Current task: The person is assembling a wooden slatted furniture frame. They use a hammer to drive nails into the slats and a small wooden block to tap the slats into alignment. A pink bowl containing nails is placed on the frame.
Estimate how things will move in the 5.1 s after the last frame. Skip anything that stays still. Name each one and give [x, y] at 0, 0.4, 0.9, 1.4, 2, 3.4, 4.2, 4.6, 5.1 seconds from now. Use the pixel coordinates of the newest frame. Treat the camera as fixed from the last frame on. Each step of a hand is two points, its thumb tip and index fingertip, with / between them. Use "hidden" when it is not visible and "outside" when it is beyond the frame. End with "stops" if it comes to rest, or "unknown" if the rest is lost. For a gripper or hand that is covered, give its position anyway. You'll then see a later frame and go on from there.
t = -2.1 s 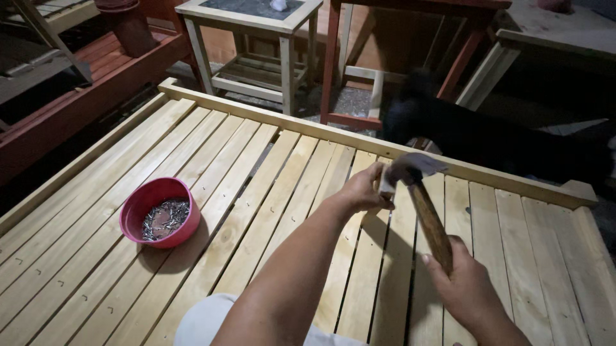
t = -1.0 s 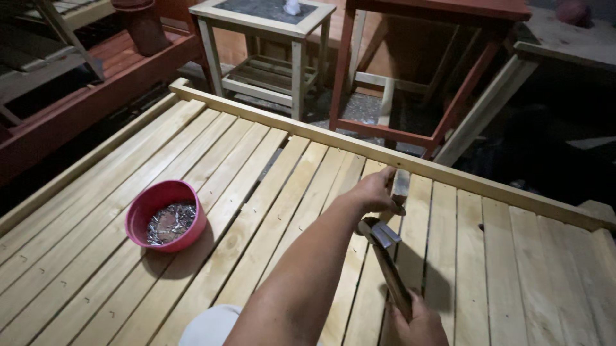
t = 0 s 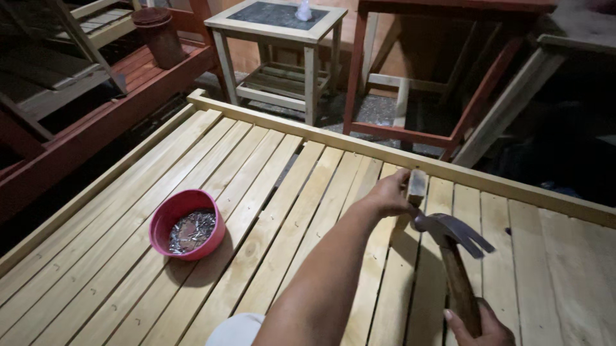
claw hammer with wooden handle: [454, 264] [471, 217] [457, 216] [459, 215] [416, 278] [401, 273] [395, 278] stops
right hand: [448, 311]/[463, 299] [459, 269]/[473, 267] [453, 260]/[468, 263] [451, 264]/[468, 266] [421, 323]/[432, 309] [408, 309]/[414, 306] [403, 309]/[412, 306] stops

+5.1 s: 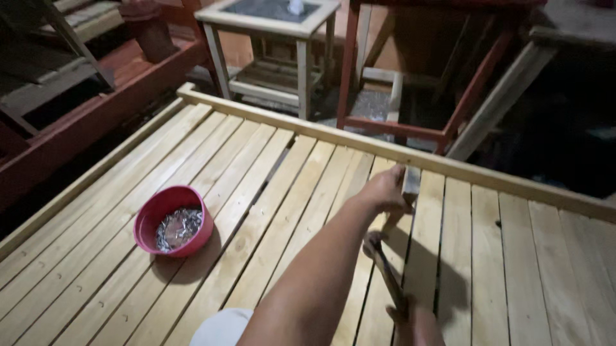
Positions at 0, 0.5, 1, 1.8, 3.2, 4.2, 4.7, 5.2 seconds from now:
claw hammer with wooden handle: [386, 272] [388, 271] [387, 271] [387, 277] [391, 273] [392, 269] [393, 168] [369, 175]
small wooden block: [407, 195] [406, 195] [408, 195] [420, 214] [331, 179] stops
left hand: [413, 214]/[408, 171] [413, 215]/[408, 173] [412, 216]/[409, 177] [419, 241]/[419, 199] [335, 204]/[340, 159] stops
right hand: [390, 303]/[402, 299] [396, 297]/[402, 298] [401, 294]/[406, 293] [393, 308]/[406, 301] [394, 311]/[410, 299] [394, 304]/[406, 292] [380, 223]/[392, 224] [365, 225]/[380, 228]

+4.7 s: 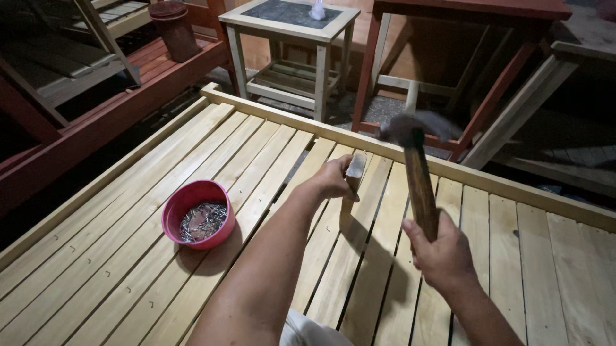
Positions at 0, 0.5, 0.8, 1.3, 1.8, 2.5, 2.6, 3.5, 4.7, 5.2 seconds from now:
claw hammer with wooden handle: [418, 174] [394, 179] [390, 185] [400, 192] [414, 189] [430, 201] [428, 194] [376, 179] [374, 182] [373, 188]
small wooden block: [352, 183] [351, 186] [351, 187] [357, 191] [365, 190] [355, 188] [344, 186] stops
left hand: [358, 202]/[358, 161] [357, 205]/[359, 163] [355, 205]/[356, 166] [362, 209]/[365, 169] [368, 210]/[369, 170] [361, 205]/[357, 164] [354, 200]/[346, 158] [350, 194]/[344, 164] stops
right hand: [404, 227]/[414, 229] [389, 228]/[402, 232] [389, 231]/[400, 234] [395, 237]/[406, 238] [405, 232]/[415, 238] [415, 240]/[423, 248] [415, 237]/[424, 245] [378, 221]/[394, 220] [377, 221]/[391, 220] [376, 229]/[385, 230]

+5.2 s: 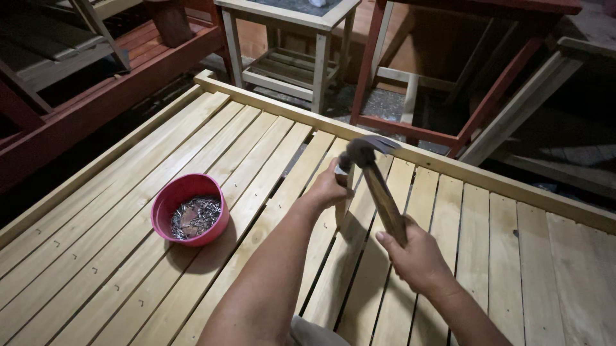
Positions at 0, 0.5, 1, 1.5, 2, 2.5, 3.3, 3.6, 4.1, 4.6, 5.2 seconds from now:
claw hammer with wooden handle: [377, 187] [408, 226] [388, 239] [382, 251] [375, 263] [386, 251] [374, 261] [392, 226] [375, 257] [372, 259] [382, 261]
right hand: [380, 231]/[388, 232] [398, 267]/[408, 273] [384, 275]/[394, 271] [380, 284]/[389, 278] [379, 293]/[390, 287] [382, 278]/[393, 275] [380, 291]/[391, 293] [387, 268]/[395, 271] [377, 286]/[390, 278] [378, 293]/[391, 286] [382, 292]/[387, 292]

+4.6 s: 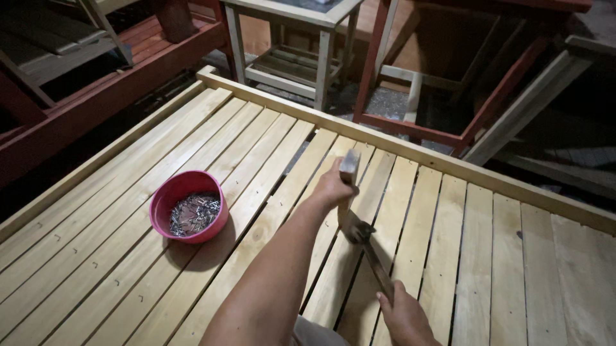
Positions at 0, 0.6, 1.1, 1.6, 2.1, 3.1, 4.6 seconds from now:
claw hammer with wooden handle: [374, 260] [385, 263] [371, 260] [373, 262] [377, 266] [367, 276] [435, 156]
small wooden block: [348, 182] [345, 184] [349, 184] [361, 182] [364, 139] [387, 147] [397, 153]
left hand: [358, 190]/[348, 160] [356, 191]/[348, 162] [358, 191]/[347, 161] [365, 189]/[358, 169] [376, 152]/[368, 135] [396, 152]/[390, 127] [405, 164]/[398, 140]
right hand: [380, 294]/[393, 288] [385, 294]/[389, 294] [379, 285]/[391, 280] [380, 298]/[387, 289] [379, 293]/[386, 292] [373, 306]/[375, 303] [440, 190]/[451, 191]

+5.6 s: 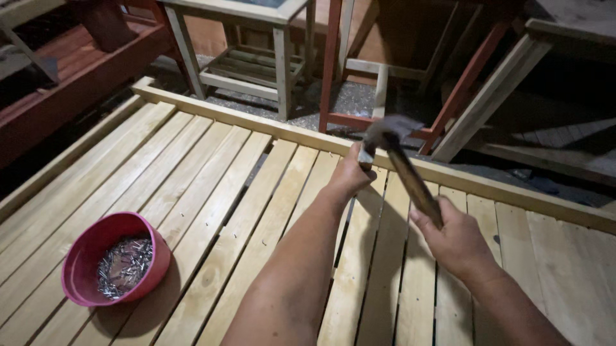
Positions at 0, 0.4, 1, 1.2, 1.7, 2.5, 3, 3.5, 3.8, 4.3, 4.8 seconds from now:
claw hammer with wooden handle: [404, 169] [417, 176] [399, 188] [413, 171] [403, 161] [401, 185] [399, 185] [397, 197] stops
small wooden block: [366, 161] [370, 158] [374, 156] [375, 154] [377, 156] [378, 157] [377, 157] [380, 176] [408, 191] [340, 143] [331, 142]
left hand: [373, 174]/[364, 146] [375, 173]/[366, 147] [383, 173]/[370, 145] [378, 173]/[369, 147] [380, 174]/[371, 145] [388, 168]/[370, 144] [383, 174]/[370, 144] [387, 187]/[368, 154] [401, 202]/[400, 158] [359, 149]/[340, 121] [343, 154]/[331, 130]
right hand: [413, 213]/[423, 212] [418, 215]/[428, 220] [404, 216]/[414, 205] [407, 203]/[418, 205] [400, 194]/[408, 191] [397, 204]/[406, 207] [404, 213]/[410, 202] [392, 222]/[404, 225] [388, 224]/[398, 223] [391, 225]/[402, 227] [390, 221]/[403, 227]

